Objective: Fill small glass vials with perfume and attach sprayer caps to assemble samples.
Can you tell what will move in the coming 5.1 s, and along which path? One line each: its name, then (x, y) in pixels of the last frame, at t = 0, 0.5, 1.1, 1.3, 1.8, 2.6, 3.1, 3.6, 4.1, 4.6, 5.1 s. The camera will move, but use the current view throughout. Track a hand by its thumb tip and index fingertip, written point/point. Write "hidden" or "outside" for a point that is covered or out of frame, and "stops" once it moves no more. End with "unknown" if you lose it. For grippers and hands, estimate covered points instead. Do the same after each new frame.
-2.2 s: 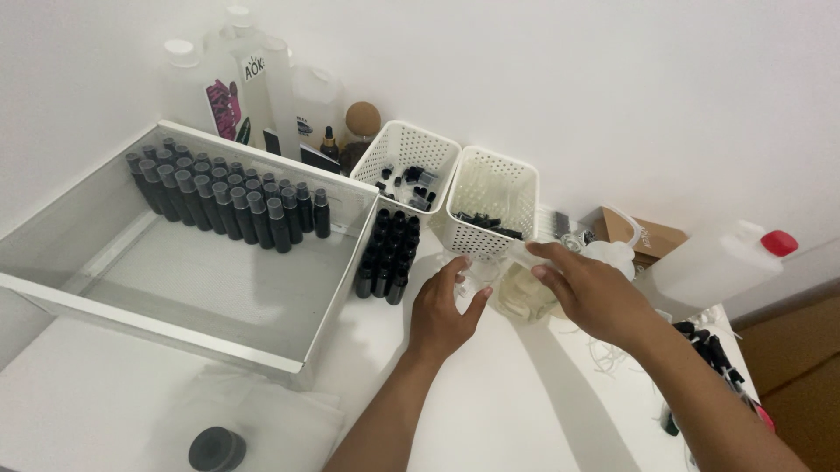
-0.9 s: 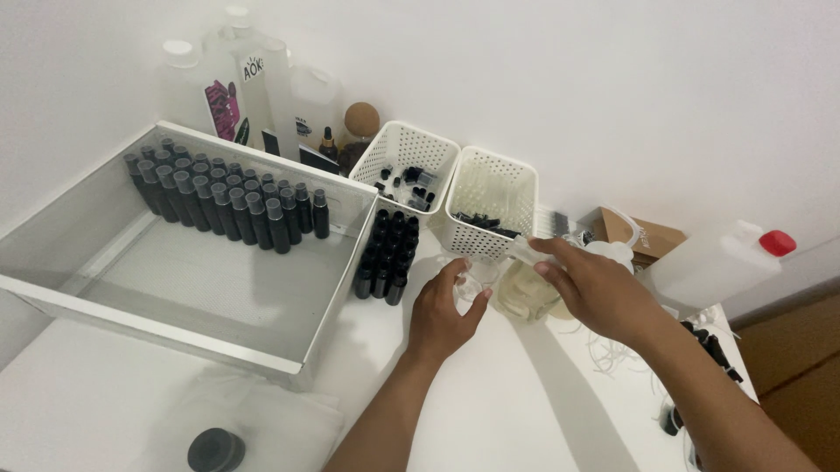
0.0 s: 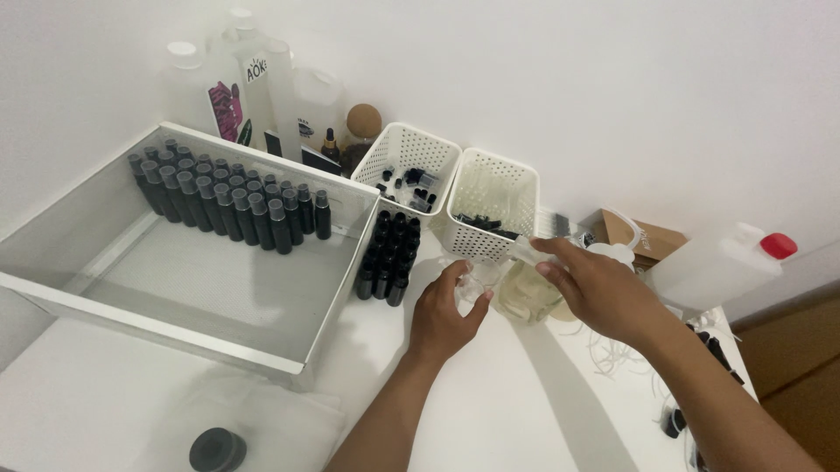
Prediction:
clear plastic graduated cylinder: (532, 254) (532, 254) (533, 251) (531, 252) (524, 255) (499, 272) (496, 277) (510, 259) (501, 248) (511, 235) (503, 253)
small glass beaker: (475, 283) (476, 283) (475, 283) (475, 284) (475, 283) (470, 287) (470, 286) (462, 277) (458, 281) (460, 279) (490, 288)
left hand: (489, 297)/(467, 266) (489, 295)/(467, 265) (489, 295)/(467, 264) (488, 296)/(467, 265) (488, 297)/(466, 265) (484, 291)/(468, 262) (482, 290)/(471, 262) (472, 289)/(452, 259) (471, 293)/(449, 259) (473, 292)/(447, 251) (490, 311)/(462, 263)
right hand: (544, 267)/(536, 248) (544, 266)/(536, 250) (543, 263)/(536, 246) (544, 266)/(537, 247) (537, 266)/(528, 248) (521, 282)/(508, 270) (518, 286)/(503, 272) (504, 274)/(506, 248) (489, 252)/(515, 233) (499, 247)/(536, 206) (481, 300)/(500, 266)

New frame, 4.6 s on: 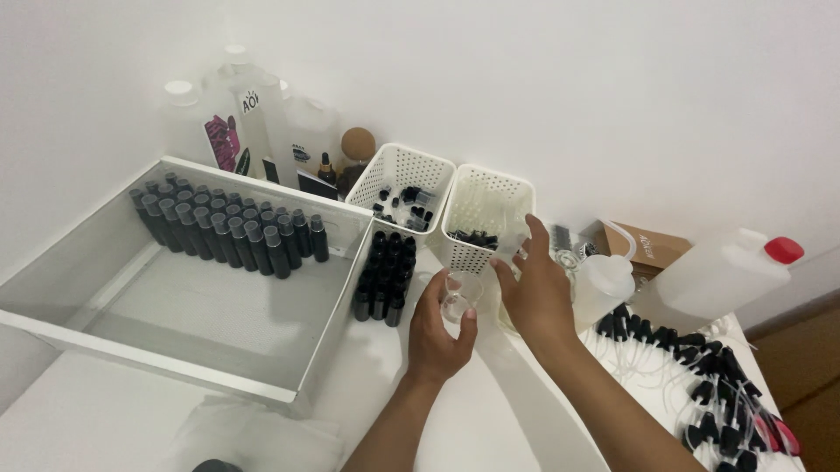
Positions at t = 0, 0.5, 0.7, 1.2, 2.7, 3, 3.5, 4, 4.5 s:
clear plastic graduated cylinder: (507, 252) (498, 268) stops
small glass beaker: (458, 298) (488, 307) (523, 298) (528, 299) (532, 288) (558, 275) (562, 217) (529, 208) (515, 206)
black glass vial: hidden hidden hidden (398, 307) (456, 313) (480, 250) (488, 243) (477, 240) (475, 241)
left hand: (472, 310)/(443, 270) (490, 330)/(460, 281) (501, 334)/(469, 284) (403, 311)/(397, 291) (461, 296)/(464, 293) (484, 243)/(497, 232) (493, 252)/(497, 226) (486, 247)/(484, 219) (485, 247)/(481, 217)
right hand: (495, 265)/(530, 222) (477, 319)/(497, 284) (505, 307)/(526, 272) (523, 313)/(531, 274) (522, 304)/(542, 263) (559, 291)/(572, 245) (563, 237)/(570, 192) (529, 229)/(533, 180) (520, 223)/(513, 175)

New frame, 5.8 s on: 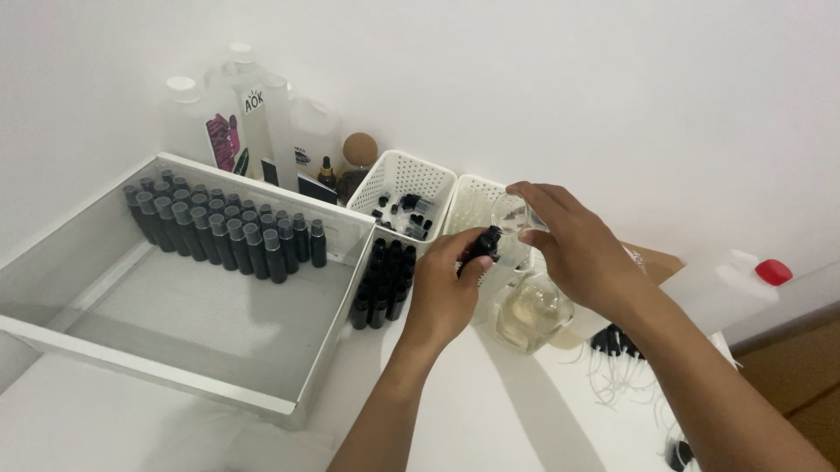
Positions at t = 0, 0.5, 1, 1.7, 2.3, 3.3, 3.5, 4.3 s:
right hand: (523, 233)/(512, 187) (527, 235)/(514, 190) (524, 235)/(511, 189) (521, 231)/(506, 188) (521, 230)/(502, 191) (522, 231)/(497, 194) stops

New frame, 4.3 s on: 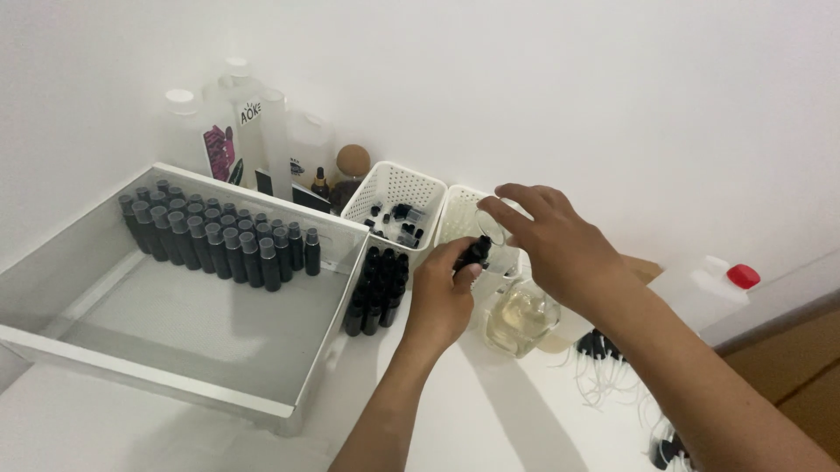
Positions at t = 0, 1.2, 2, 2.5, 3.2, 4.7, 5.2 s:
small glass beaker: (492, 226) (582, 433) stops
black glass vial: (471, 257) (447, 244) (434, 239) (435, 236) (433, 237) (472, 254) (482, 257)
black sprayer pump with dip tube: hidden hidden hidden hidden (684, 360) (810, 295) (643, 267)
left hand: (477, 264)/(478, 241) (453, 254)/(447, 230) (442, 246)/(425, 224) (443, 246)/(426, 222) (440, 243)/(423, 222) (479, 265)/(473, 239) (487, 271)/(486, 243)
right hand: (526, 243)/(487, 205) outside/(596, 396) (681, 351)/(689, 353) (687, 352)/(686, 345) (676, 361)/(682, 352) (788, 309)/(827, 288) (635, 271)/(651, 264)

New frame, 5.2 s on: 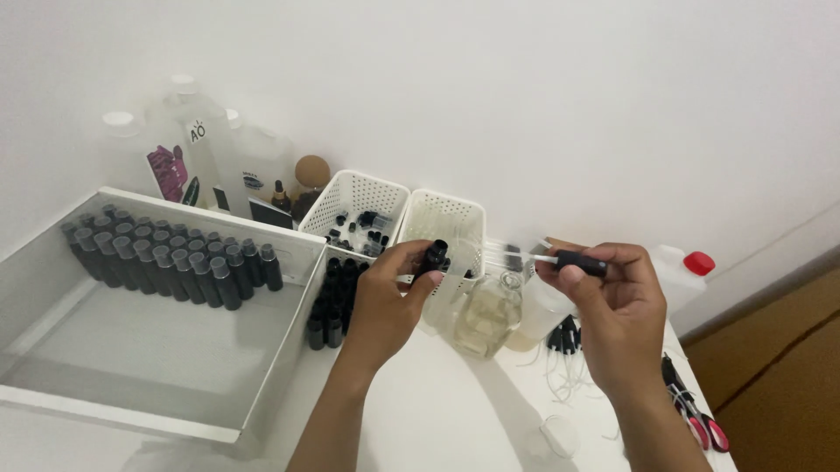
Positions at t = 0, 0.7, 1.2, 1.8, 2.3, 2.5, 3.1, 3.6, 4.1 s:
black glass vial: (430, 262) (427, 260) (422, 266) (427, 270) (421, 269) (415, 266) (414, 263) (416, 256) (415, 280)
black sprayer pump with dip tube: (580, 264) (492, 235) (464, 245) (461, 244) (459, 244) (455, 242) (436, 235) (427, 230) (424, 233)
left hand: (436, 276)/(435, 248) (433, 260)/(437, 236) (432, 274)/(431, 237) (455, 266)/(447, 254) (445, 264)/(439, 242) (430, 255)/(435, 246) (413, 248)/(426, 241) (403, 245)/(424, 246) (419, 267)/(436, 267)
right hand: (572, 268)/(588, 260) (466, 236)/(466, 221) (434, 241)/(453, 254) (436, 233)/(474, 273) (451, 250)/(462, 251) (439, 244)/(464, 265) (421, 241)/(437, 238) (413, 228)/(416, 229) (400, 248)/(397, 237)

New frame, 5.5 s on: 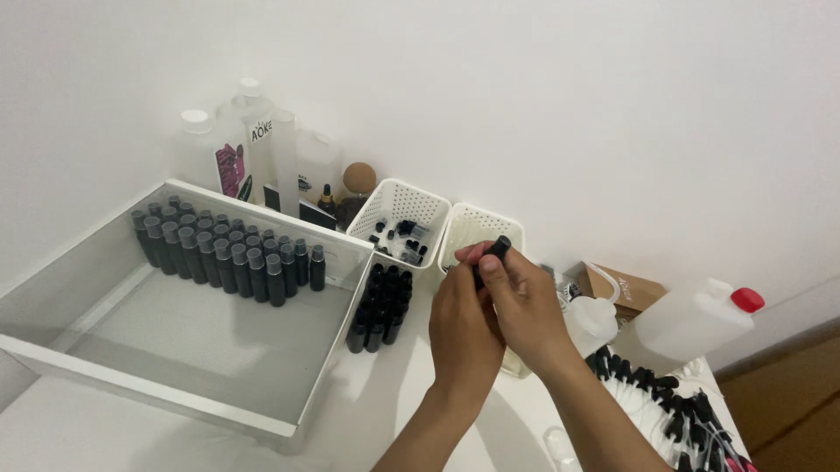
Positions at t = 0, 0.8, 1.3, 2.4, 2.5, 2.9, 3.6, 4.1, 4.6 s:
black glass vial: (482, 278) (536, 275) (557, 269) (531, 268) (528, 270) (530, 271) (510, 278) (512, 281) (402, 251)
black sprayer pump with dip tube: (499, 249) (537, 233) (553, 227) (523, 228) (520, 229) (523, 230) (499, 241) (503, 250) (388, 221)
small clear plastic cap: hidden hidden hidden hidden hidden (448, 197) (505, 234) (501, 243) (384, 213)
left hand: (492, 282)/(484, 271) (481, 264)/(477, 264) (438, 188)/(416, 216) (391, 240)/(397, 244) (396, 243)/(400, 237) (447, 198)/(455, 181) (503, 223)/(507, 223) (498, 230)/(523, 263) (380, 200)/(394, 211)
right hand: (485, 255)/(466, 261) (539, 287)/(531, 275) (563, 286)/(556, 275) (536, 285)/(527, 270) (537, 284)/(525, 271) (534, 286)/(526, 269) (518, 296)/(527, 293) (508, 297)/(530, 289) (568, 293)/(567, 280)

